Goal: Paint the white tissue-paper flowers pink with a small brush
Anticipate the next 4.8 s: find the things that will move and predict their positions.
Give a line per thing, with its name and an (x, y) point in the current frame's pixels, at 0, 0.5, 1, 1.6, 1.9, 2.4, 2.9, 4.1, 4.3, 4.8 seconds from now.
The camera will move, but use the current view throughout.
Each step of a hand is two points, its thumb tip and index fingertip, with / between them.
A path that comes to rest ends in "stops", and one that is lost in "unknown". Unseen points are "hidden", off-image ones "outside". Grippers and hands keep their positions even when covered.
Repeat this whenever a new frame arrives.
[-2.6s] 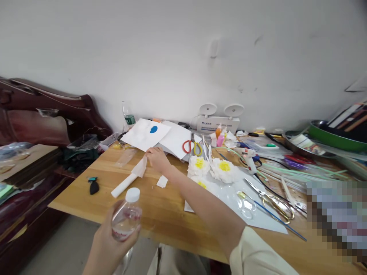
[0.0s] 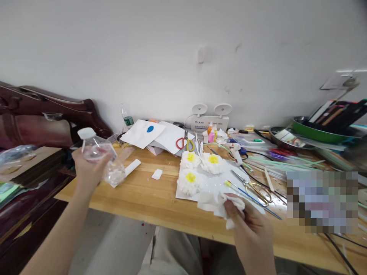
clear plastic water bottle with red label: (102, 158) (93, 154) (125, 156) stops
loose white tissue sheet: (221, 206) (248, 209) (201, 245) (148, 154) (149, 154) (151, 152) stops
small blue paintbrush: (252, 200) (252, 200) (252, 200) (252, 200) (252, 200) (264, 195) (272, 202) (263, 199) (263, 200) (264, 202)
left hand: (112, 152)/(90, 148) (103, 148)/(83, 153) (201, 255)/(203, 255) (146, 154)/(145, 158) (149, 153)/(142, 151) (155, 167)/(153, 158) (208, 214)/(215, 207) (223, 210)/(229, 202) stops
right hand: (225, 201)/(221, 197) (250, 201)/(251, 199) (200, 234)/(202, 236) (271, 242)/(269, 238) (264, 214)/(261, 209) (265, 199)/(265, 198) (264, 197)/(260, 194) (262, 196)/(254, 202) (260, 197)/(254, 202) (261, 199)/(255, 204)

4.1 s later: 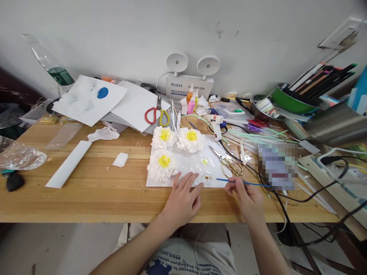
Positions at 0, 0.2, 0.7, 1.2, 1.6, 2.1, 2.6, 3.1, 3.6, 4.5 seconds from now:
small blue paintbrush: (238, 182) (238, 183) (238, 184) (239, 185) (239, 184) (240, 184) (239, 185) (240, 184) (241, 191) (241, 190)
right hand: (237, 179)/(228, 183) (235, 180)/(227, 183) (236, 182)/(228, 183) (236, 183)/(228, 184) (236, 182)/(228, 184) (236, 181)/(228, 183) (236, 181)/(228, 184) (237, 181)/(229, 182) (235, 189)/(230, 187) (235, 187)/(229, 187)

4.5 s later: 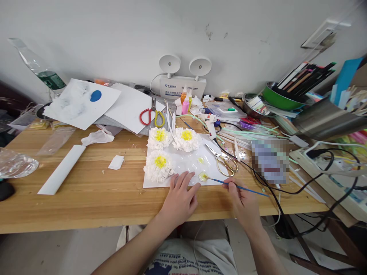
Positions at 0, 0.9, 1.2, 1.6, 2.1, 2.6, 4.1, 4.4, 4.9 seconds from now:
small blue paintbrush: (235, 186) (236, 182) (233, 181) (236, 182) (235, 180) (234, 178) (226, 177) (235, 176) (230, 175)
right hand: (230, 183)/(225, 184) (231, 178)/(224, 181) (226, 178)/(222, 182) (234, 180)/(226, 181) (229, 177)/(223, 181) (227, 174)/(222, 177) (221, 175)/(216, 175) (231, 172)/(225, 176) (224, 173)/(219, 176)

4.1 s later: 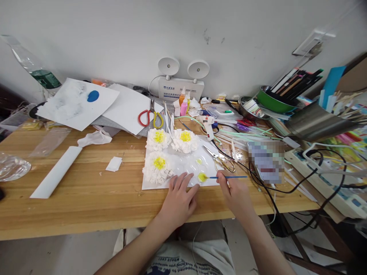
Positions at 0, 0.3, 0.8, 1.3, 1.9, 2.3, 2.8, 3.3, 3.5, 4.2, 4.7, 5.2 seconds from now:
small blue paintbrush: (225, 177) (234, 176) (228, 176) (230, 178) (235, 181) (231, 180) (232, 185) (232, 185) (235, 183) (232, 182) stops
right hand: (220, 176)/(215, 176) (230, 173)/(223, 177) (222, 174)/(218, 177) (225, 175)/(220, 181) (232, 177)/(224, 180) (225, 178)/(220, 181) (228, 182)/(221, 182) (227, 182)/(220, 184) (233, 180)/(224, 182) (227, 179)/(221, 186) (229, 179)/(222, 182) (228, 179)/(221, 183)

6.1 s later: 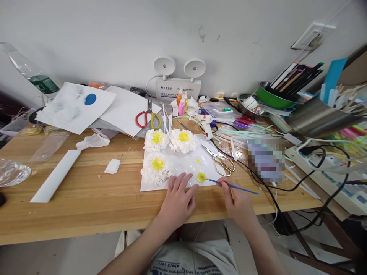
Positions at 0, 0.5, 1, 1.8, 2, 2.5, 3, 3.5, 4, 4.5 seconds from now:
small blue paintbrush: (229, 185) (231, 181) (235, 176) (229, 177) (235, 178) (228, 178) (238, 179) (234, 180) (227, 181) (233, 176)
right hand: (223, 183)/(218, 184) (225, 177)/(220, 181) (232, 171)/(224, 178) (222, 175)/(219, 182) (231, 173)/(223, 178) (223, 176)/(219, 183) (238, 175)/(229, 178) (230, 178)/(224, 180) (223, 179)/(218, 181) (230, 172)/(223, 178)

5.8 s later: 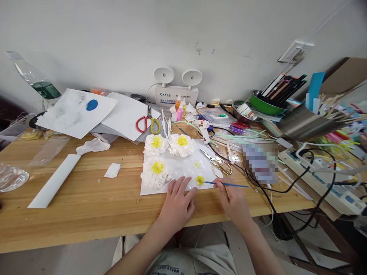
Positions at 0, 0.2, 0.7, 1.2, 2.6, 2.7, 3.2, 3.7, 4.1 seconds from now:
loose white tissue sheet: (94, 146) (94, 146) (94, 146) (94, 146) (94, 146) (94, 146) (94, 146) (96, 144) (116, 159)
small blue paintbrush: (223, 184) (228, 177) (224, 182) (225, 182) (228, 181) stops
left hand: (189, 200)/(197, 190) (189, 200)/(197, 190) (190, 200)/(197, 191) (189, 200)/(197, 190) (112, 177)/(110, 170) (109, 176)/(109, 171) (108, 171)/(108, 170) (101, 150)/(100, 152) (102, 156)/(105, 155)
right hand: (218, 183)/(214, 185) (223, 176)/(219, 180) (219, 181)/(215, 186) (222, 181)/(216, 182) (231, 177)/(224, 182) stops

